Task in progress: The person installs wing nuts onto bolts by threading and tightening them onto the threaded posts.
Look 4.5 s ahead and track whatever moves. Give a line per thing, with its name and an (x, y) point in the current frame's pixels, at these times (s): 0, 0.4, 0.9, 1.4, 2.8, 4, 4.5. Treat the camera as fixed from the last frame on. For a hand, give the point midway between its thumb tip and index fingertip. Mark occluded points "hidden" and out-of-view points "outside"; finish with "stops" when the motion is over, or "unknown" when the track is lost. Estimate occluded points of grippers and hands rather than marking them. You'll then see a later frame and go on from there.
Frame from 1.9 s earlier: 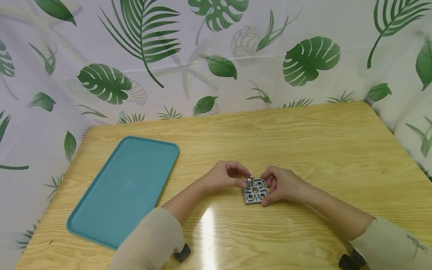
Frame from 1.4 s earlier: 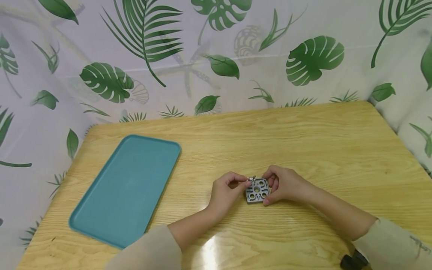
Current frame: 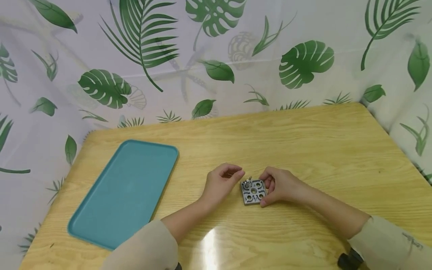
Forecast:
left hand: (248, 168) (252, 181) (252, 176) (254, 173) (251, 172) (251, 176) (254, 171)

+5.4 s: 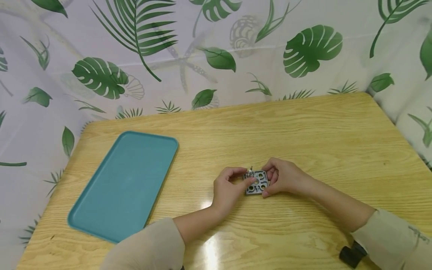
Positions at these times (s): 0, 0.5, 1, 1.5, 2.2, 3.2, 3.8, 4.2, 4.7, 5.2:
left hand: (255, 170) (253, 167) (259, 165) (253, 165) (255, 164) (249, 169) (253, 172) (253, 166) (256, 161) (250, 171)

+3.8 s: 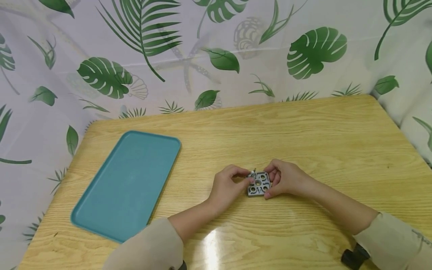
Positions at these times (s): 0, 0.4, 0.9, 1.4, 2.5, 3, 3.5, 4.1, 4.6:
left hand: (256, 173) (256, 167) (258, 162) (253, 172) (259, 165) (252, 164) (256, 169) (256, 165) (260, 164)

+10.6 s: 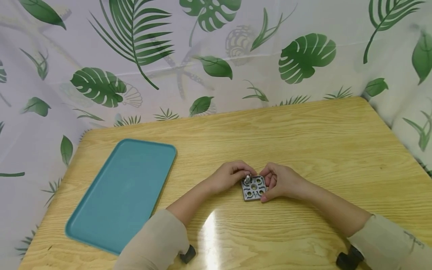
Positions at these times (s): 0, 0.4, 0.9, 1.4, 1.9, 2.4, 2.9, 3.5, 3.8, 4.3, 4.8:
left hand: (255, 169) (248, 171) (250, 172) (256, 171) (249, 174) (252, 171) (255, 169) (249, 176) (253, 176) (253, 171) (251, 167)

